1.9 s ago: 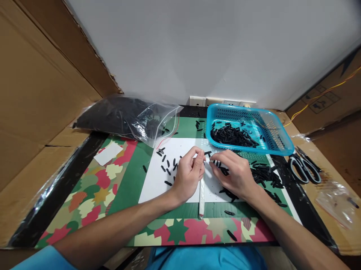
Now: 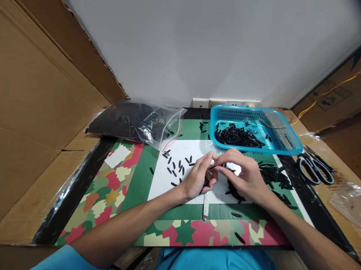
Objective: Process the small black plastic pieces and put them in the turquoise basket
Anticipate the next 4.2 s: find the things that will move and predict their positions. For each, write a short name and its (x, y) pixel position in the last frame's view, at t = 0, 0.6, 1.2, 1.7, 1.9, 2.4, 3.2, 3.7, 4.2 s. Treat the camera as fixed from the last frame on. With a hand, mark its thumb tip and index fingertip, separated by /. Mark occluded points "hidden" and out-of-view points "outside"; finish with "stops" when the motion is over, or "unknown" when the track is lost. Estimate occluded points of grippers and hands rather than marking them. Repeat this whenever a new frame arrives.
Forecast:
small black plastic piece: (212, 167) (216, 159) stops
left hand: (214, 153)/(218, 167) (213, 158)/(212, 168) (214, 158)/(210, 170) (218, 161)/(213, 172) (216, 160)/(211, 170) (217, 160)/(212, 170) (214, 158)/(212, 172) (215, 157)/(212, 172) (217, 160)/(210, 173)
right hand: (217, 167)/(215, 170) (222, 160)/(221, 161) (223, 161)/(221, 162) (224, 164)/(222, 169) (221, 164)/(220, 163) (224, 162)/(221, 165) (222, 161)/(220, 162) (223, 162)/(218, 163) (226, 163)/(221, 164)

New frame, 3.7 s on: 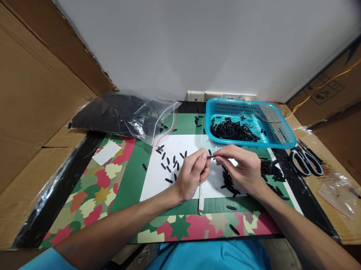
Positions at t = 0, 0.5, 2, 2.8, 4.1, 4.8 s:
left hand: (209, 153)/(207, 168) (212, 156)/(205, 168) (210, 154)/(203, 170) (207, 150)/(205, 168) (207, 152)/(209, 159) (210, 154)/(204, 168)

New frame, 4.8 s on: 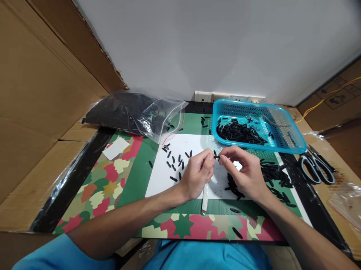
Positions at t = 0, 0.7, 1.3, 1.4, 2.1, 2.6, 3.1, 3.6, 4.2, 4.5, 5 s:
white-handled craft knife: (205, 192) (205, 192) (205, 192) (205, 192) (205, 192) (207, 191) (298, 122) (254, 181) (250, 179) (250, 178) (243, 188)
small black plastic piece: (217, 157) (215, 156) (215, 158) (215, 158) (211, 157) (210, 149) (209, 147) (214, 153) (213, 150) (213, 149) (212, 153)
left hand: (216, 155)/(209, 168) (214, 153)/(208, 169) (213, 152)/(208, 168) (213, 152)/(208, 168) (210, 156)/(205, 171) (207, 147)/(204, 162) (206, 145)/(207, 159) (212, 152)/(214, 164) (209, 150)/(208, 166) (211, 153)/(212, 164) (213, 155)/(209, 169)
right hand: (221, 157)/(219, 160) (221, 161)/(220, 160) (220, 162)/(219, 164) (220, 162)/(218, 164) (213, 171)/(209, 172) (215, 181)/(217, 183) (282, 137)/(273, 137) (227, 164)/(229, 169) (224, 165)/(223, 165) (224, 165)/(224, 164) (223, 165)/(221, 173)

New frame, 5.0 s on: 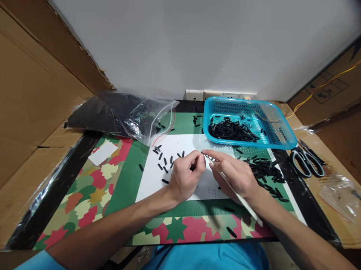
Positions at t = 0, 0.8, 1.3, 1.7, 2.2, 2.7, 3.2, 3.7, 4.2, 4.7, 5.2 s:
white-handled craft knife: (233, 191) (240, 181) (237, 179) (237, 181) (236, 191) (216, 201) (238, 186) (235, 184) (236, 189) (211, 200) (217, 181)
right hand: (215, 167)/(212, 175) (216, 163)/(220, 167) (212, 166)/(215, 166) (213, 167)/(216, 169) (214, 168)/(210, 174) (209, 166)/(203, 172) (217, 162)/(216, 164) (212, 167)/(212, 168) (213, 167)/(212, 173) (208, 164)/(204, 172) (210, 161)/(205, 165)

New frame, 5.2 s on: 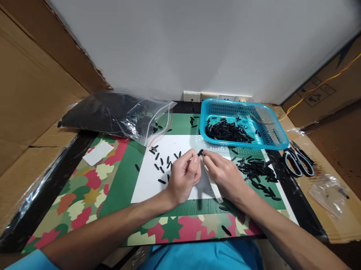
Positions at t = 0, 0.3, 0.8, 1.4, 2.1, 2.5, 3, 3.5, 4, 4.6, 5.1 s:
white-handled craft knife: (212, 181) (209, 180) (205, 183) stops
small black plastic piece: (200, 152) (201, 154) (206, 160) hidden hidden hidden hidden hidden hidden hidden hidden
small black plastic piece: hidden hidden hidden hidden (202, 161) (203, 157) (204, 157) (208, 150) hidden hidden hidden
left hand: (199, 155)/(194, 169) (200, 156)/(194, 172) (208, 160)/(201, 174) (200, 150)/(206, 163) (201, 152)/(201, 165) (202, 153)/(199, 164) (202, 153)/(201, 164) (199, 151)/(197, 165) (187, 146)/(199, 155) (188, 147)/(201, 156) (195, 147)/(198, 158)
right hand: (205, 161)/(201, 166) (204, 164)/(201, 169) (211, 160)/(210, 160) (195, 179)/(194, 180) (209, 160)/(205, 163) (209, 160)/(206, 159) (209, 159)/(207, 159) (218, 151)/(214, 152) (204, 165)/(198, 164) (193, 176)/(193, 176) (199, 166)/(197, 167)

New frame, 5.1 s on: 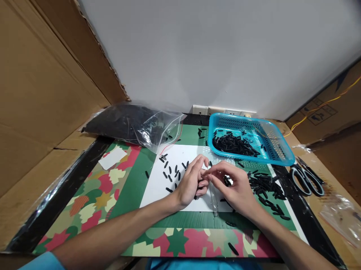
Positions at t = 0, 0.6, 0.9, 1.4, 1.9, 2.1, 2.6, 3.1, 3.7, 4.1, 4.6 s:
small black plastic piece: hidden hidden (208, 175) (213, 166) (213, 164) (213, 165) (215, 165) (215, 168) (215, 167) (245, 145) hidden
left hand: (206, 156)/(208, 168) (210, 164)/(218, 167) (208, 160)/(211, 173) (213, 163)/(208, 172) (212, 163)/(207, 172) (212, 163)/(208, 172) (214, 165)/(209, 171) (215, 168)/(211, 172) (214, 168)/(211, 172) (201, 157)/(209, 167) (201, 157)/(212, 167)
right hand: (209, 176)/(206, 177) (207, 189)/(207, 194) (213, 177)/(209, 176) (217, 169)/(215, 165) (218, 168)/(216, 169) (219, 169)/(217, 168) (219, 169)/(219, 169) (218, 172)/(218, 169) (219, 171)/(217, 169) (244, 152)/(243, 147) (203, 192)/(198, 191)

